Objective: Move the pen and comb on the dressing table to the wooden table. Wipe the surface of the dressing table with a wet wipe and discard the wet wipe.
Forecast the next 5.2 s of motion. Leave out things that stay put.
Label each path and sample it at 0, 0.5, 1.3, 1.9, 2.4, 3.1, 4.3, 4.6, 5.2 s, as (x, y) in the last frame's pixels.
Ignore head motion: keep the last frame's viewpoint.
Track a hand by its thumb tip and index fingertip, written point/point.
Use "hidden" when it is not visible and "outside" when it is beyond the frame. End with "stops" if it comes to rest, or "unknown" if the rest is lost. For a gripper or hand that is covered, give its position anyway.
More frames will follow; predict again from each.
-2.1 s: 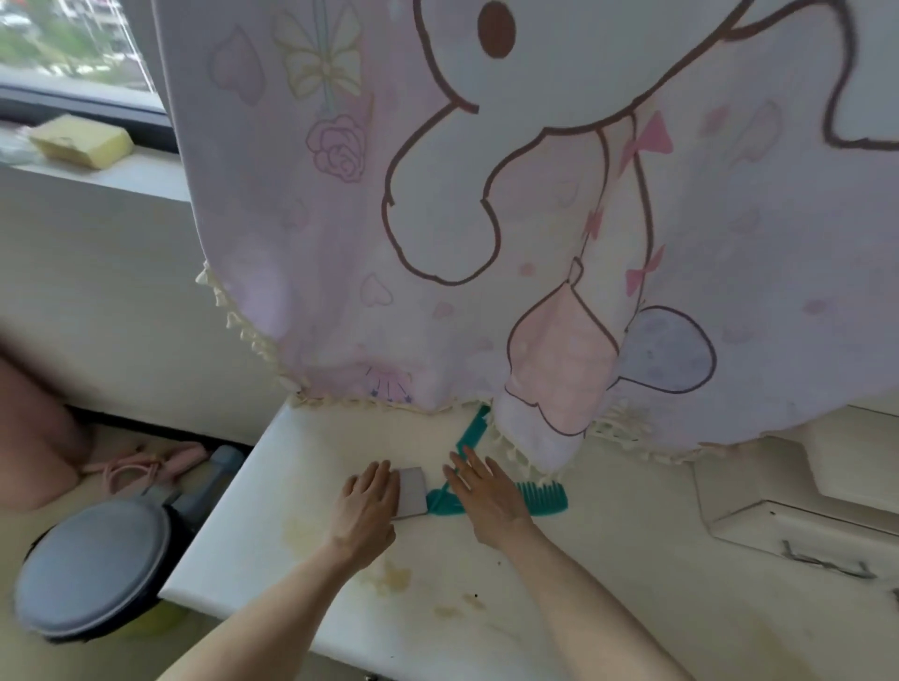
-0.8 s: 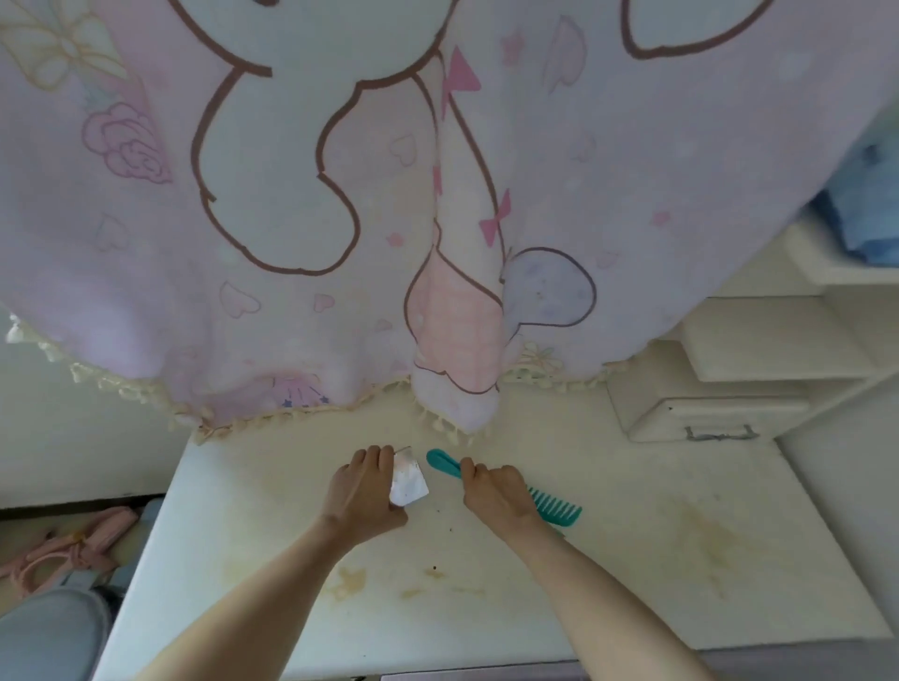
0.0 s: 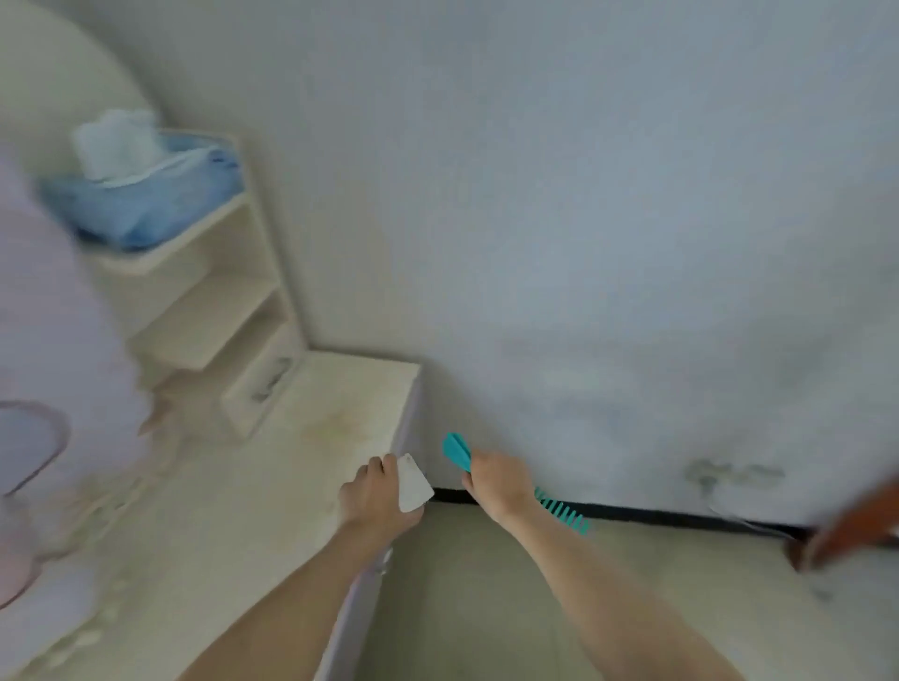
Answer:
pair of teal combs: (515, 486) outside outside outside outside outside hidden hidden hidden
flat white rectangular case: (410, 484) (804, 525) outside outside outside outside hidden hidden hidden
left hand: (423, 498)/(392, 464) (813, 551)/(787, 490) outside outside outside outside outside outside outside
right hand: (468, 466)/(477, 465) (894, 582)/outside outside outside outside outside outside outside outside

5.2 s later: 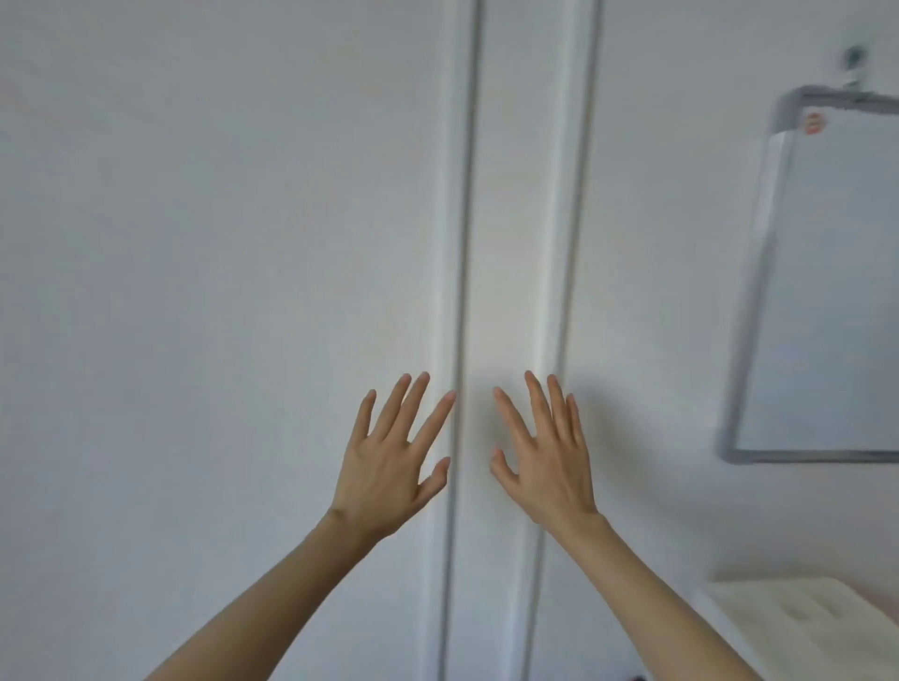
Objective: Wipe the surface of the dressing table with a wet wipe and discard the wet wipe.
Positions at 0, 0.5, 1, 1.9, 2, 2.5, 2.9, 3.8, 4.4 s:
left hand: (446, 453)/(443, 393) outside outside outside outside outside outside outside outside
right hand: (499, 446)/(500, 392) outside outside outside outside outside outside outside outside

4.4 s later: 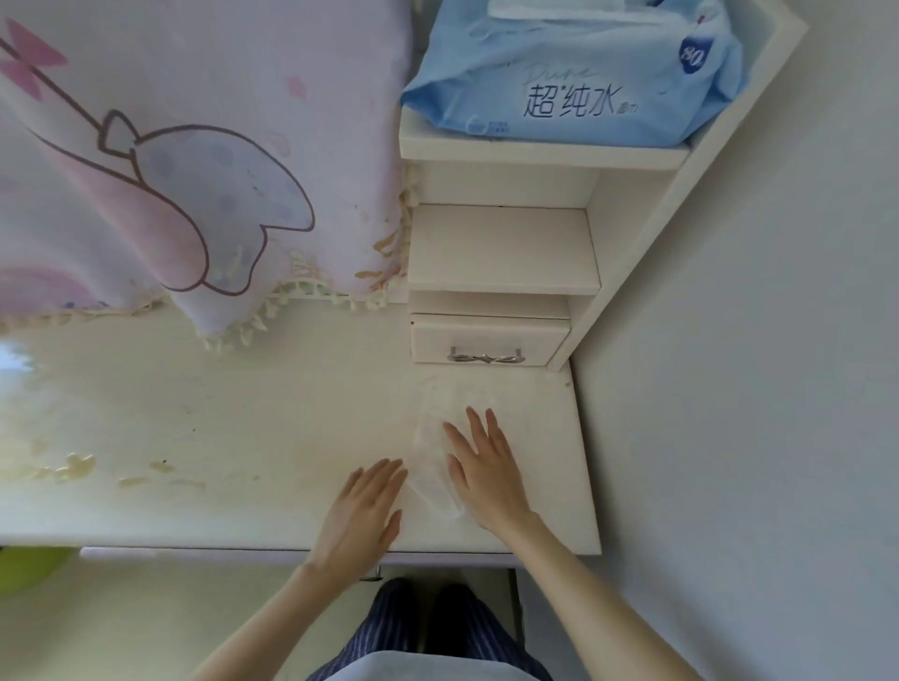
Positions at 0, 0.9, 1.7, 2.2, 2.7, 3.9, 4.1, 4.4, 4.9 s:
white wet wipe: (441, 463) (456, 458) (530, 416) (357, 465) (347, 460) (172, 447) (206, 418) (88, 475) (143, 424)
left hand: (397, 500)/(398, 479) (392, 574)/(405, 536) (311, 568)/(309, 525) (295, 569)/(294, 529) (282, 569)/(272, 528) (65, 544)/(45, 533) (14, 523)/outside outside outside
right hand: (448, 447)/(450, 419) (417, 502)/(411, 460) (494, 425)/(492, 401) (318, 500)/(305, 470) (329, 499)/(302, 475) (147, 483)/(125, 465) (176, 445)/(173, 419) (55, 522)/(26, 499) (115, 460)/(101, 440)

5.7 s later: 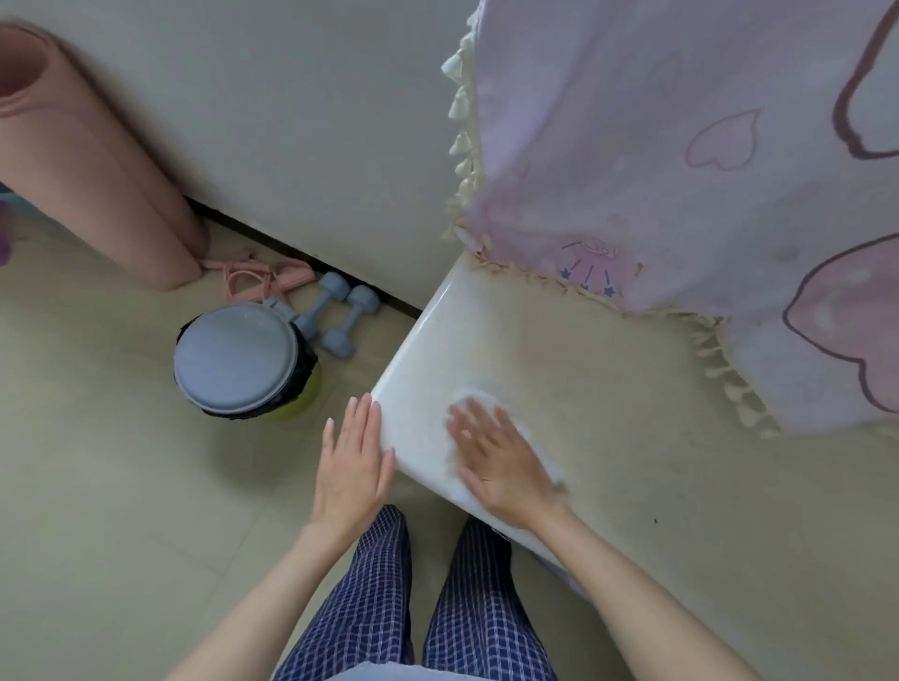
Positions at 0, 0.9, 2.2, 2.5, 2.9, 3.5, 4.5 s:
white wet wipe: (499, 442) (459, 361) (275, 475) (139, 534) outside outside outside
left hand: (387, 444)/(369, 409) (382, 449)/(370, 407) (235, 524)/(219, 475) (110, 563)/(119, 497) outside outside outside
right hand: (458, 453)/(450, 407) (429, 374)/(425, 342) (295, 470)/(274, 447) (144, 520)/(139, 494) outside outside outside

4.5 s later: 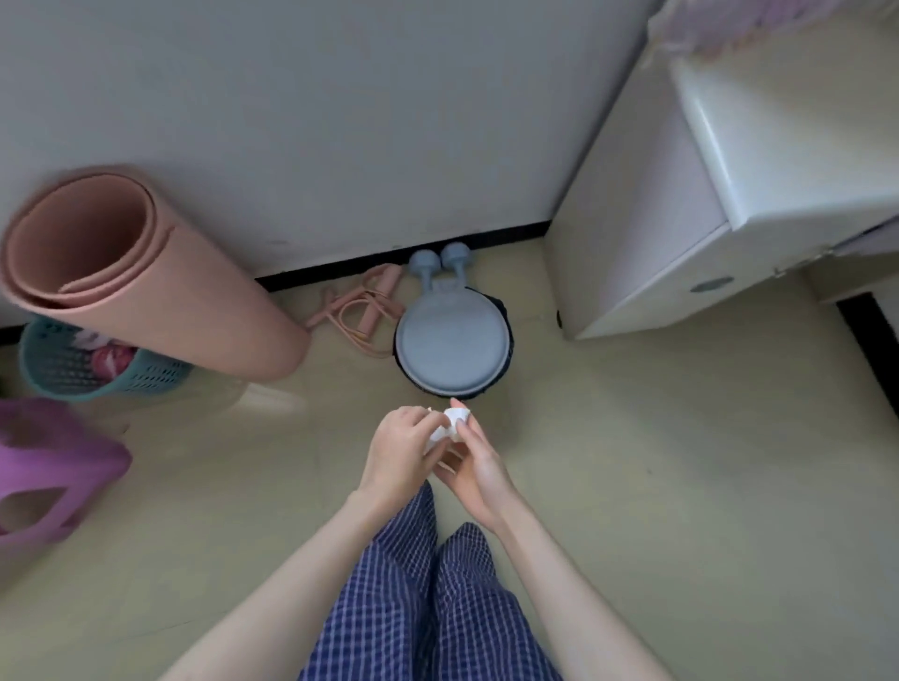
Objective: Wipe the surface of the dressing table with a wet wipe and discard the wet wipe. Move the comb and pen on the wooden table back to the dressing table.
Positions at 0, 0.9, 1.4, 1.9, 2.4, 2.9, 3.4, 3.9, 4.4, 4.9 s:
white wet wipe: (449, 424) (480, 435) (500, 444) hidden hidden hidden hidden hidden hidden hidden
gray-blue trash can lid: (452, 341) (451, 339) (454, 333) (457, 320) (480, 345) stops
left hand: (446, 437)/(440, 432) (454, 392)/(461, 365) (448, 383)/(458, 359) (458, 352)/(461, 333) (444, 404)/(455, 378) (508, 432)/(530, 389) outside unknown
right hand: (455, 418)/(444, 400) (484, 433)/(485, 429) (501, 445)/(501, 437) (490, 376)/(488, 370) (511, 429)/(506, 424) (548, 442)/(571, 409) outside unknown

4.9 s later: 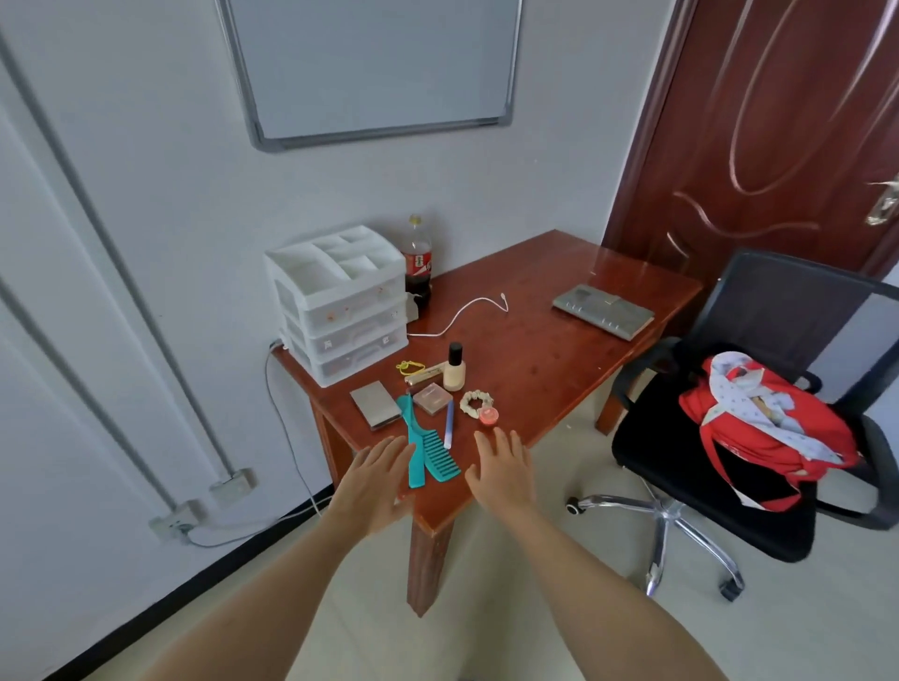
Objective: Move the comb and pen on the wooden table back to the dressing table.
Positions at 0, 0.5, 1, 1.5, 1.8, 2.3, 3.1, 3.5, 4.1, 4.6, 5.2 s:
pair of teal combs: (424, 444) (424, 444) (431, 449) (429, 448) (425, 429) (326, 401) hidden hidden hidden hidden hidden
blue pen: (449, 424) (449, 424) (462, 413) (461, 423) (462, 418) (407, 389) outside hidden hidden hidden hidden
cream scrunchie: (476, 403) (476, 403) (476, 403) (478, 415) (477, 414) (410, 405) outside hidden hidden hidden hidden
left hand: (425, 493)/(422, 444) (408, 469)/(431, 425) (426, 438)/(438, 425) (422, 437)/(435, 428) (421, 428)/(426, 415) (336, 411)/(316, 415) unknown
right hand: (469, 460)/(479, 426) (449, 430)/(471, 401) (460, 423)/(471, 413) (471, 445)/(472, 437) (471, 424)/(473, 422) (416, 404)/(417, 392) outside unknown

